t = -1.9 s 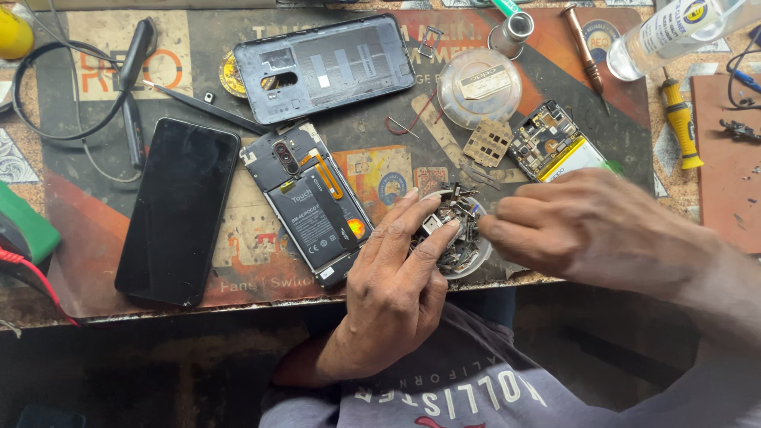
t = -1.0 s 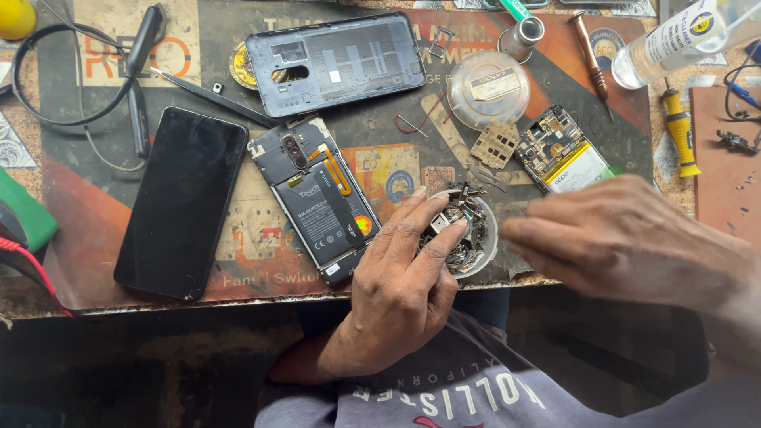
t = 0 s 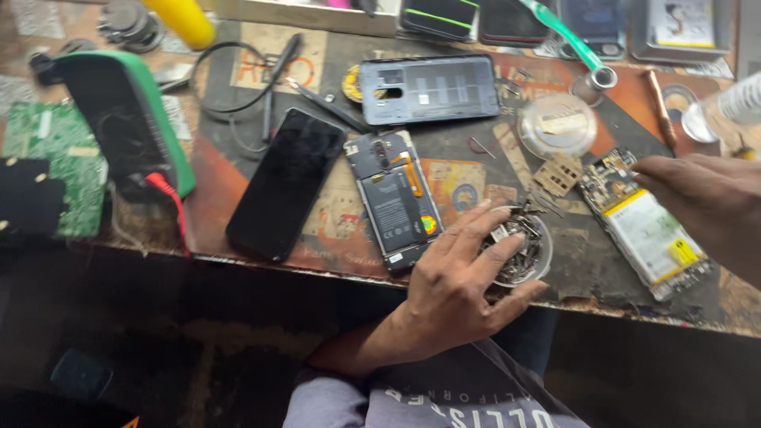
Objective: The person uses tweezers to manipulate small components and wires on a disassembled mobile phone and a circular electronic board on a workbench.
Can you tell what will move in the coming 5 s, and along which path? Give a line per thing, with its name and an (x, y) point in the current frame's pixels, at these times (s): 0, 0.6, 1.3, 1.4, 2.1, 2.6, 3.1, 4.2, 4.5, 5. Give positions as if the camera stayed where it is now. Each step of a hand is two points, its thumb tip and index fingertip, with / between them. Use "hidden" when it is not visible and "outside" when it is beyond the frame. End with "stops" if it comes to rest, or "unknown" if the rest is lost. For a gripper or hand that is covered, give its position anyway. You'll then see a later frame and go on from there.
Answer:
black metal tweezers: (333, 109) (310, 88) (404, 52) (535, 95) (615, 265) (660, 293) (556, 245) (660, 213) (695, 186) (721, 297)
round plastic tub of small phone parts: (514, 246) (508, 249) (514, 256) (512, 257) (526, 258) (423, 205) (420, 232) (495, 284) (533, 269) (531, 263)
small black plastic phone part: hidden hidden hidden hidden hidden (542, 232) (523, 223) (624, 183) (667, 158) (637, 185)
left hand: (534, 285)/(517, 236) (531, 278)/(514, 238) (529, 285)/(516, 244) (529, 290)/(516, 244) (540, 289)/(530, 242) (459, 231)/(425, 188) (444, 260)/(416, 216) (509, 324)/(496, 271) (546, 308)/(542, 256) (546, 309)/(536, 241)
right hand: (638, 187)/(641, 171) (331, 88)/(347, 79) (390, 22)/(424, 50) (526, 53)/(530, 68) (615, 245)/(636, 228) (628, 254)/(617, 231) (541, 251)/(540, 228) (631, 207)/(638, 191) (679, 175)/(678, 167) (671, 248)/(676, 205)

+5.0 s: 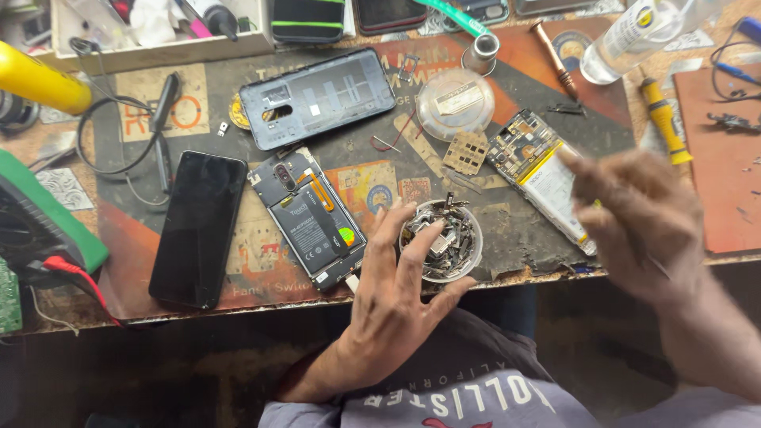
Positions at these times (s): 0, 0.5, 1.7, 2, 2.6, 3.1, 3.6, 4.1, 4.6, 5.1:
black metal tweezers: (630, 238) (562, 257) (557, 248) (556, 238) (553, 259) (554, 252) (545, 251) (550, 240) (541, 246) (546, 224)
left hand: (469, 281)/(434, 221) (467, 274)/(417, 226) (468, 268)/(409, 215) stops
right hand: (577, 195)/(574, 147) (512, 277)/(505, 249) (500, 255)/(501, 233) (509, 242)/(511, 223) (496, 265)/(496, 242) (495, 263)/(491, 241) (494, 273)/(486, 248) (506, 260)/(500, 235) (496, 273)/(488, 248) (500, 249)/(498, 230)

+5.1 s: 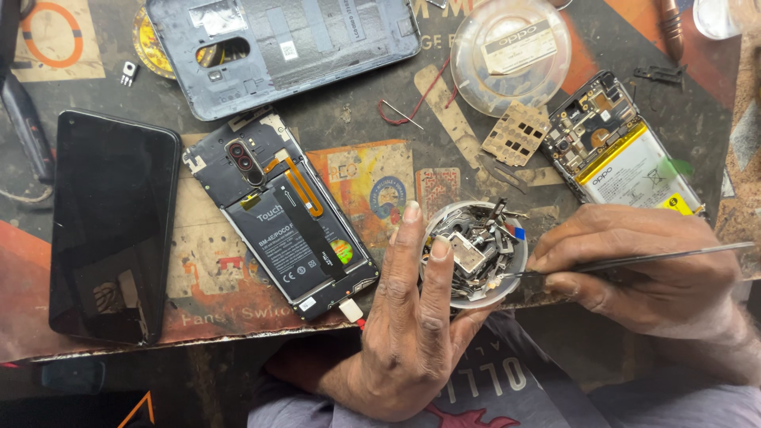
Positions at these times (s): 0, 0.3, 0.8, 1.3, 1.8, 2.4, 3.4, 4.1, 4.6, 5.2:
black metal tweezers: (630, 260) (643, 230) (637, 240) (646, 288) (618, 302) (634, 312) (618, 294) (609, 291) (602, 308) (603, 287)
left hand: (508, 292)/(442, 243) (507, 291)/(451, 242) (505, 288)/(461, 237) (509, 292)/(453, 240) stops
right hand: (552, 278)/(551, 248) (575, 245)/(567, 232) (564, 261)/(559, 240) (562, 284)/(563, 254) (536, 305)/(524, 275) (543, 305)/(535, 279) (533, 296)/(531, 270) (527, 289)/(527, 264) (525, 300)/(523, 275) (525, 291)/(524, 263)

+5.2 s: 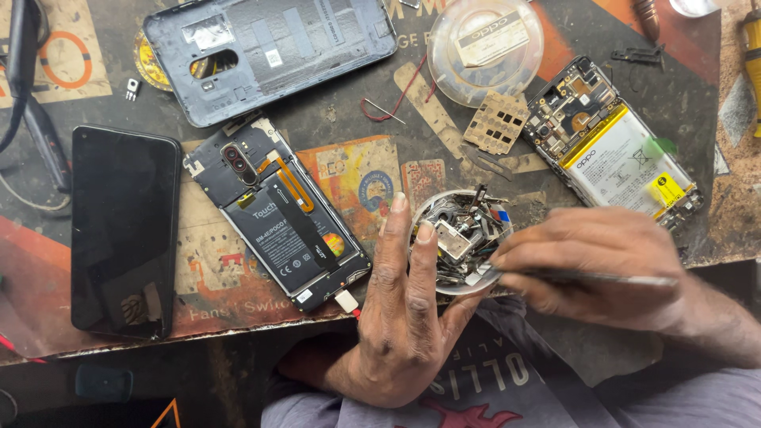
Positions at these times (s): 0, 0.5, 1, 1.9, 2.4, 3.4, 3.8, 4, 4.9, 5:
black metal tweezers: (583, 276) (592, 220) (585, 223) (577, 270) (573, 202) (559, 238) (554, 229) (549, 224) (554, 222) (555, 221)
round plastic tub of small phone parts: (461, 241) (452, 256) (450, 259) (448, 258) (453, 252) (476, 252) stops
left hand: (488, 283)/(425, 233) (490, 284)/(427, 238) (492, 287)/(425, 239) (487, 286)/(421, 238) (481, 287)/(465, 244) (479, 279)/(471, 263) (487, 278)/(486, 271) (483, 275)/(482, 269) stops
right hand: (509, 285)/(506, 257) (547, 238)/(543, 224) (538, 237)/(534, 226) (513, 278)/(515, 253) (537, 225)/(529, 216) (517, 271)/(499, 256) (509, 271)/(497, 265) (505, 271)/(501, 269) (510, 261)/(496, 262) (511, 260)/(499, 263)

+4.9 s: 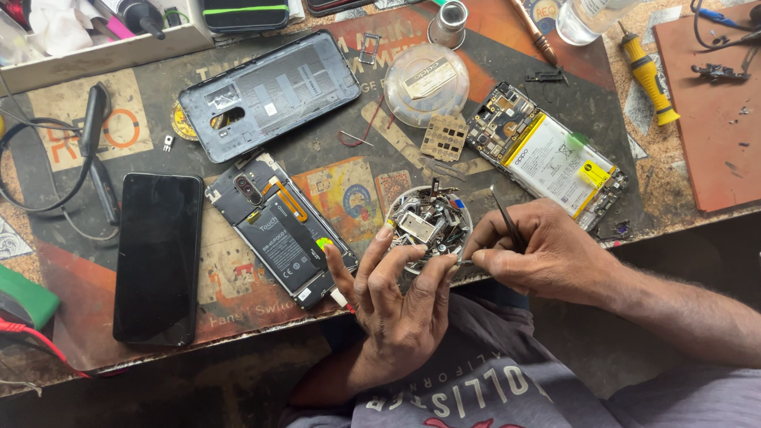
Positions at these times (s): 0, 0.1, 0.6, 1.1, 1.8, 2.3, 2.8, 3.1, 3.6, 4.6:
black metal tweezers: (509, 221) (509, 220) (513, 219) (519, 222) (523, 220) (526, 221) (624, 237) (538, 254) (550, 270) (546, 221)
tiny gray metal strip: (463, 262) (462, 261) (460, 258) (460, 261) (460, 256) (462, 258) (460, 315) (455, 308) stops
left hand: (456, 268)/(447, 258) (456, 269)/(448, 258) (455, 270)/(447, 257) (454, 271)/(445, 256) (451, 267)/(447, 255) (456, 268)/(450, 257) (453, 306)/(440, 302) (444, 300)/(435, 302) stops
right hand: (480, 259)/(471, 263) (480, 257)/(473, 263) (480, 255)/(471, 261) (485, 257)/(469, 259) (483, 256)/(471, 258) (485, 255)/(471, 258) (652, 217)/(575, 213) (510, 272)/(503, 241) (496, 283)/(495, 247) (498, 229)/(505, 205)

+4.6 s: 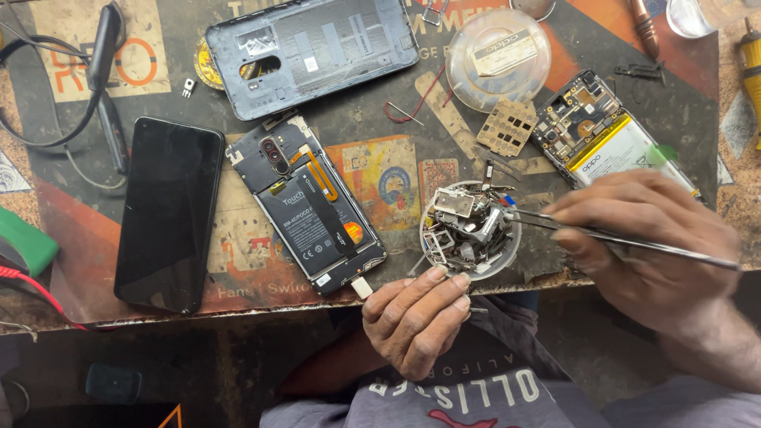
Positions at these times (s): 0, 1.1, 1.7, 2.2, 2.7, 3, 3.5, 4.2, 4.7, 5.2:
black metal tweezers: (618, 239) (633, 296) (621, 289) (597, 282) (577, 292) (577, 298) (561, 256) (549, 297) (614, 301) (536, 309)
tiny gray metal strip: (478, 310) (479, 315) (468, 336) (462, 329) (459, 327) (462, 324) stops
left hand: (468, 303)/(458, 301) (468, 307)/(457, 303) (458, 332)/(448, 323) (454, 329)/(443, 321) (452, 324)/(442, 319) (454, 323)/(443, 318) (452, 319)/(442, 315) (457, 316)/(444, 313) stops
right hand: (553, 236)/(570, 209) (540, 282)/(550, 251) (540, 269)/(548, 243) (519, 269)/(524, 244) (519, 286)/(515, 260) (512, 292)/(506, 262) (529, 260)/(532, 240) (493, 289)/(486, 264) (520, 277)/(526, 257) (482, 298)/(473, 266)

